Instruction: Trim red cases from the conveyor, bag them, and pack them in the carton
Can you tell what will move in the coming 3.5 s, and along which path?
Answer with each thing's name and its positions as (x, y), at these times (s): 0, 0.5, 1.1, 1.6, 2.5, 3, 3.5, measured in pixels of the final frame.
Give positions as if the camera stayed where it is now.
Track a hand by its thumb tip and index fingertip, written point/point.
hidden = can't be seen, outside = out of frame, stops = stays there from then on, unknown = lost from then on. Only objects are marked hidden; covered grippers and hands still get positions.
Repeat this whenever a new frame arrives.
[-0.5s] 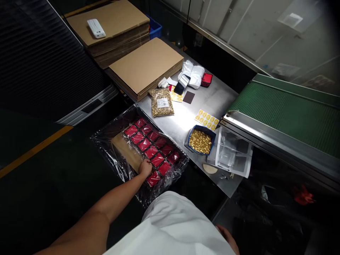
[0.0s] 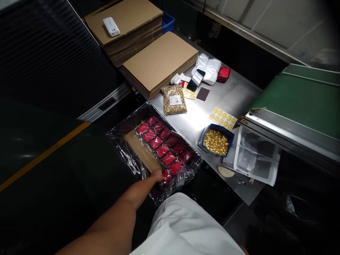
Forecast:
left hand: (166, 173)/(163, 172) (167, 175)/(164, 175) (207, 150)/(208, 147) (222, 146)/(220, 142) unknown

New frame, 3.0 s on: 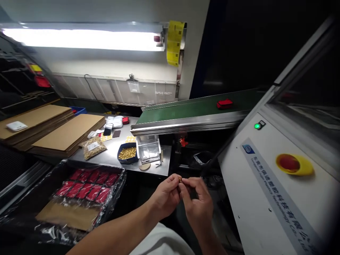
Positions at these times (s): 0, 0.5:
small bunch of brass inserts: (180, 180) (188, 160)
left hand: (179, 178)/(179, 181) (187, 159)/(187, 162)
right hand: (182, 187)/(182, 183) (189, 162)/(188, 164)

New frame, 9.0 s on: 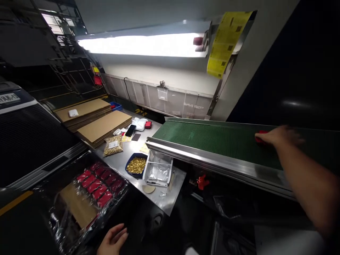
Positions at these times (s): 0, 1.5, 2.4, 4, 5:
red case with black rim: (261, 137) (92, 202) (102, 200) (94, 200) (94, 201)
beige half-round scraper: (149, 189) (141, 186) (107, 205) hidden hidden
left hand: (129, 229)/(122, 225) (80, 189)/(101, 184) (92, 186)/(110, 184) (84, 185)/(110, 187) (91, 226)/(104, 184)
right hand: (254, 133)/(288, 126) (132, 187)/(135, 191) (101, 204)/(96, 199) unknown

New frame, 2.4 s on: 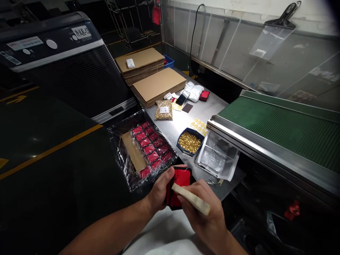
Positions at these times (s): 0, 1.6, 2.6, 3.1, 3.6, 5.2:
red case with black rim: (181, 184) (178, 186) (187, 196) (191, 210) (200, 214) (182, 198)
beige half-round scraper: (191, 198) hidden hidden (201, 170) stops
left hand: (171, 165)/(182, 164) (167, 162)/(190, 174) (194, 237)/(200, 180) (198, 254)/(204, 191) (204, 246)/(213, 193) (170, 170)/(187, 175)

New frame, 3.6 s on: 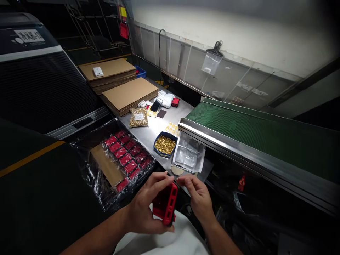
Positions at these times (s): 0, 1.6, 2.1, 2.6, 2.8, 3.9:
red case with black rim: (166, 203) (154, 197) (150, 203) (146, 208) (153, 211) (159, 213)
left hand: (171, 232)/(173, 181) (142, 174)/(159, 174) unknown

